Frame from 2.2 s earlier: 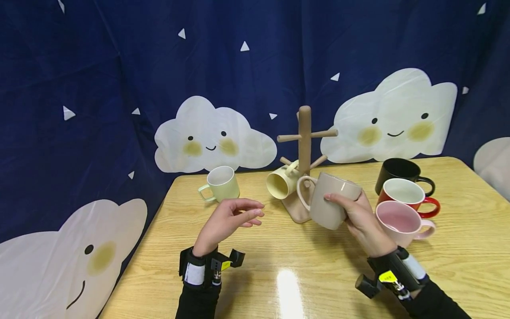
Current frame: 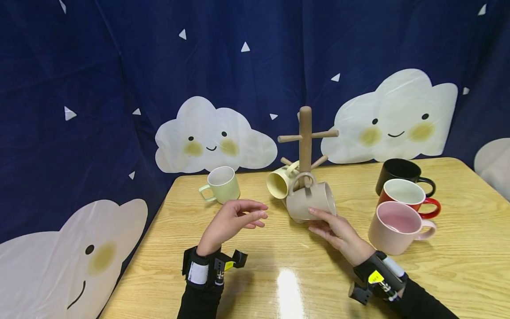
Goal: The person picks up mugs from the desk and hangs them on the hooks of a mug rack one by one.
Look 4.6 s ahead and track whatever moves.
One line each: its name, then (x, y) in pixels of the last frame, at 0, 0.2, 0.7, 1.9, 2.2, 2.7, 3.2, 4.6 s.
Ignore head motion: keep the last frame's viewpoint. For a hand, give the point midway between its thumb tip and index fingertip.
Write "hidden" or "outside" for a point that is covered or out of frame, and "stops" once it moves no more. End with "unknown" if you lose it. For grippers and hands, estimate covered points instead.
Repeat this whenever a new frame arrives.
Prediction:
left hand: (268, 211) (268, 211) (265, 210) (252, 203) (249, 205) (252, 212) (253, 213) (257, 215)
right hand: (314, 211) (300, 222) (335, 195) (389, 170) (375, 182) (365, 199) (355, 168) (302, 120)

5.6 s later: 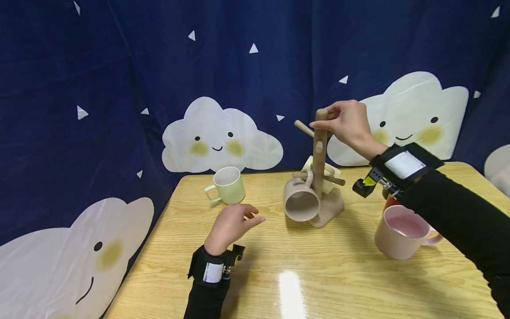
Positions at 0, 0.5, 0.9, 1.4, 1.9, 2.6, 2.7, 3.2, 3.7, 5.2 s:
beige mug: (301, 200) (291, 192) (291, 184) stops
left hand: (264, 217) (264, 216) (264, 217) (265, 217) (259, 216) (259, 215) (259, 215) (259, 215) (259, 215) (244, 205)
right hand: (320, 121) (317, 120) (316, 121) (330, 101) (390, 162) (402, 183) (405, 182) (399, 193) (393, 199) (391, 203)

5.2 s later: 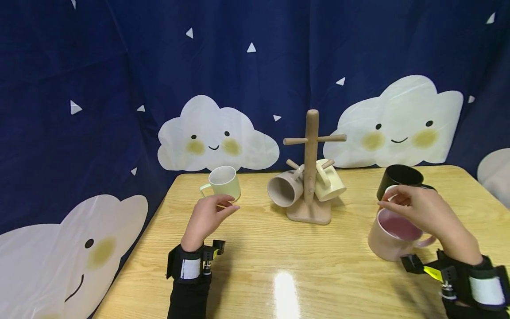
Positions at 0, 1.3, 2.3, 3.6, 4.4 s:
light green ribbed mug: (225, 183) (224, 186) (244, 187) (323, 235) (320, 227)
left hand: (238, 204) (209, 186) (224, 189) (294, 218) (293, 215)
right hand: (385, 205) (382, 208) (383, 207) (374, 202) (321, 209)

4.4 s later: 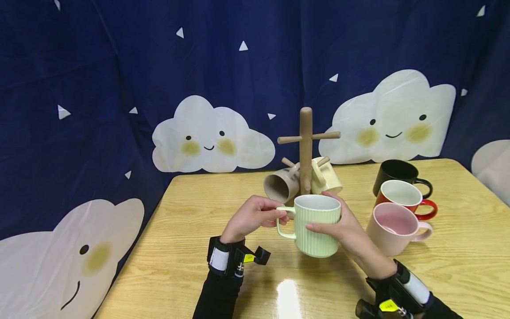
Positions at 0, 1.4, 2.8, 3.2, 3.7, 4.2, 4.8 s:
light green ribbed mug: (316, 225) (328, 210) (307, 208) (307, 208) (307, 208) stops
left hand: (289, 214) (254, 193) (260, 197) (261, 197) (258, 197) (234, 191) (232, 191)
right hand: (318, 207) (330, 196) (316, 206) (320, 205) (342, 193) (381, 170) (375, 188)

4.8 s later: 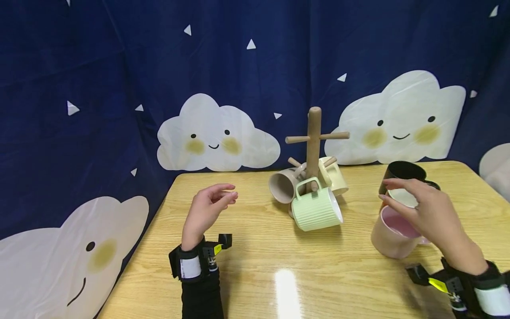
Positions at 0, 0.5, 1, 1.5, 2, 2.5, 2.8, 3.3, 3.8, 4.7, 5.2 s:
pink mug: (394, 233) (394, 233) (399, 231) (401, 230) (393, 204) (343, 201) (312, 203) (288, 203) (289, 207) (284, 209) (284, 207)
left hand: (238, 191) (245, 194) (250, 196) (251, 197) (252, 198) (257, 199) (260, 200) (262, 200) (262, 197) (292, 192) (293, 195)
right hand: (384, 190) (438, 222) (427, 227) (432, 222) (427, 194) (375, 186) (343, 186) (318, 189) (318, 190) stops

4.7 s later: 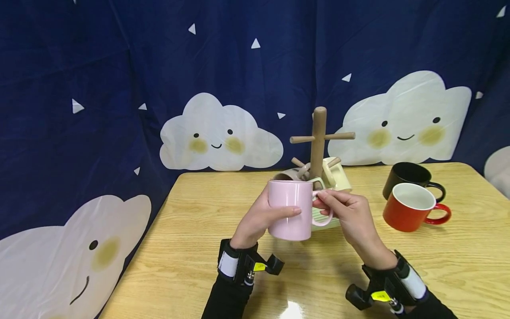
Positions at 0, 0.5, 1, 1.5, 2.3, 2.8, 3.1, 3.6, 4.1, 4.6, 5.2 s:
pink mug: (289, 209) (289, 208) (286, 202) (272, 161) (287, 160) (293, 161) stops
left hand: (296, 192) (298, 196) (291, 190) (268, 151) (282, 150) (287, 150) (287, 152) (283, 159) (246, 172) (244, 174) (265, 188)
right hand: (321, 194) (320, 192) (341, 173) (382, 162) unknown

